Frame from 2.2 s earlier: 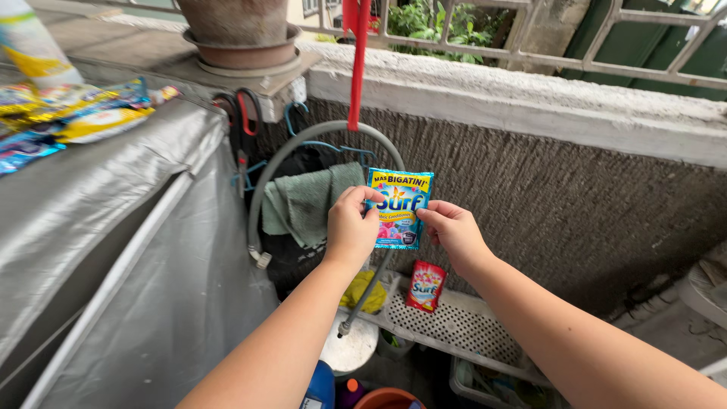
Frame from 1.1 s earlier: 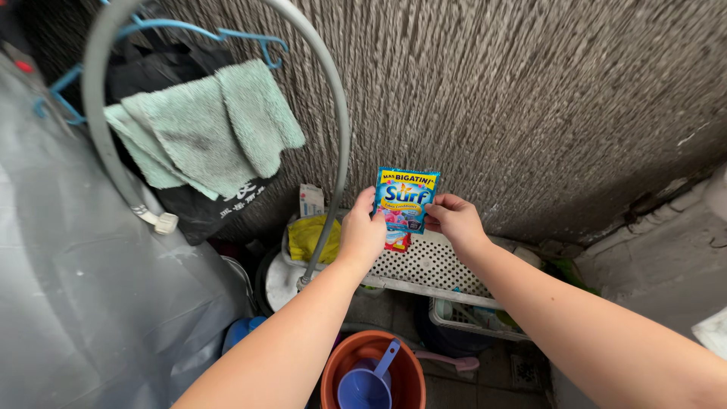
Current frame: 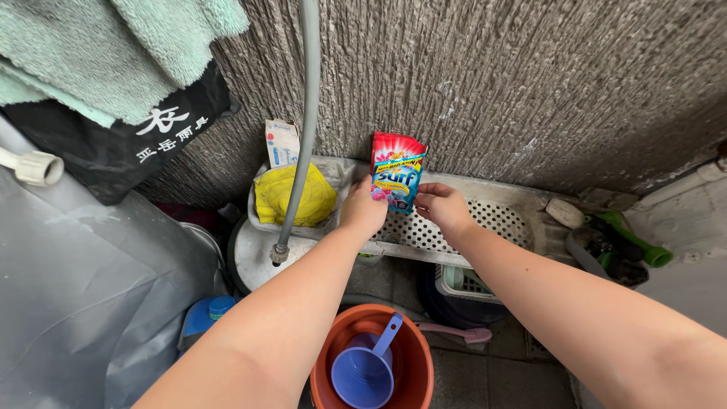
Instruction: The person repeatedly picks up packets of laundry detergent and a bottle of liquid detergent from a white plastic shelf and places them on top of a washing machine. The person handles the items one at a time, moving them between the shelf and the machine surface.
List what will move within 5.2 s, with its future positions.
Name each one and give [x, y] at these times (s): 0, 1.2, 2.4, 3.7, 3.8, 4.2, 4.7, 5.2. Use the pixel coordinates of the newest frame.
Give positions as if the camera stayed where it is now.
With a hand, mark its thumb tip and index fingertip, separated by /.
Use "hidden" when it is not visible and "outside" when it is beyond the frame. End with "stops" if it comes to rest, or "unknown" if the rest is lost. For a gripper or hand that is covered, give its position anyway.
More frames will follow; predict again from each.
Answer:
blue Surf fabric conditioner sachet: [396, 185] [393, 203] stops
left hand: [384, 198]/[366, 175] [331, 136]/[367, 149] unknown
right hand: [419, 196]/[416, 191] [499, 136]/[432, 155] unknown

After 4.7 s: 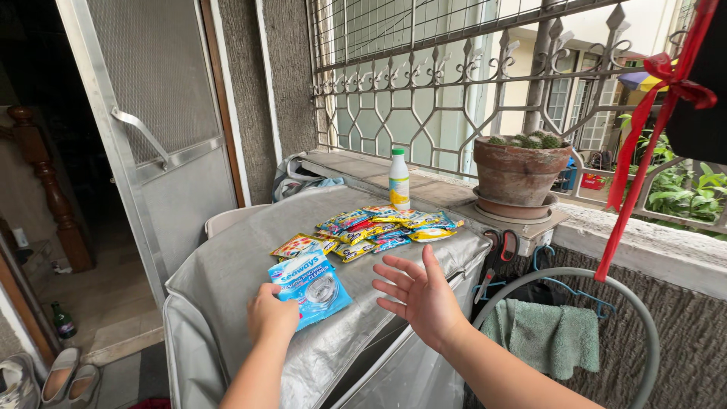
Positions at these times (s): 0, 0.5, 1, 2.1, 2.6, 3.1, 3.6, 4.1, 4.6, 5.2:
light blue Seaways washing machine cleaner packet: [309, 289] [330, 281] [412, 276] [622, 375] outside outside outside outside outside outside
left hand: [288, 304]/[277, 289] [302, 296]/[298, 279] [389, 290]/[380, 274] [575, 377]/[570, 357] outside outside outside outside outside outside
right hand: [429, 247]/[384, 258] [444, 257]/[400, 269] [509, 277]/[470, 286] [670, 396]/[661, 393] outside outside outside outside outside outside

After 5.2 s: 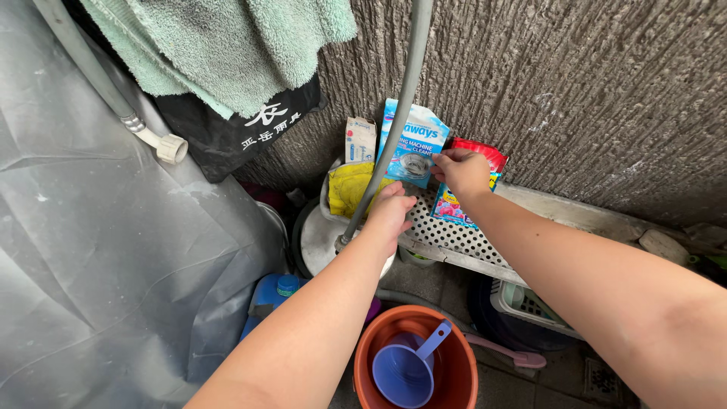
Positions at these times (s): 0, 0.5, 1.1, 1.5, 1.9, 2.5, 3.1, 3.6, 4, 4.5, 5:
light blue Seaways washing machine cleaner packet: [412, 144] [407, 149] [381, 154] stops
left hand: [412, 200]/[399, 182] [412, 199]/[401, 180] [395, 115]/[424, 141] [289, 25]/[392, 71] unknown
right hand: [437, 155]/[437, 158] [446, 154]/[446, 151] [524, 102]/[471, 129] [615, 25]/[476, 74] unknown

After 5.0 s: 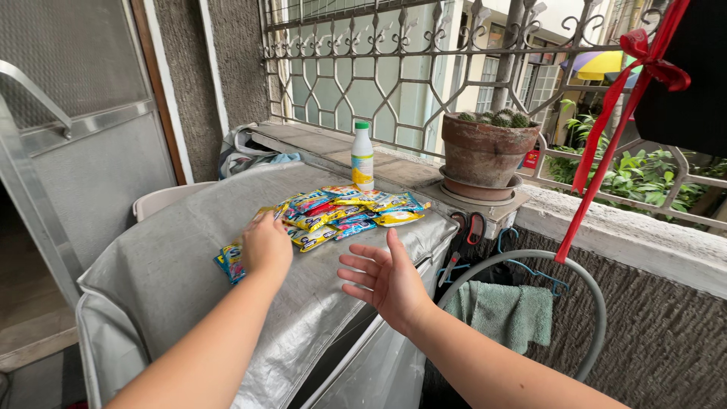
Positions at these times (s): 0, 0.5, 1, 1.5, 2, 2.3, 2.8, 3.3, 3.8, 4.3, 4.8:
yellow Surf detergent sachet with flowers: [264, 216] [310, 205] [411, 244] [472, 286] [538, 326] [578, 358] [618, 401] outside outside outside outside
left hand: [278, 218]/[275, 216] [311, 209]/[309, 196] [398, 268]/[410, 234] [457, 322]/[469, 303] [497, 320]/[484, 305] [534, 349]/[544, 351] [574, 387]/[583, 388] outside outside outside outside
right hand: [394, 230]/[351, 248] [381, 218]/[336, 239] [436, 213]/[385, 228] [468, 260]/[449, 264] [531, 299]/[511, 300] [576, 330]/[558, 328] outside/[613, 402] outside outside outside outside

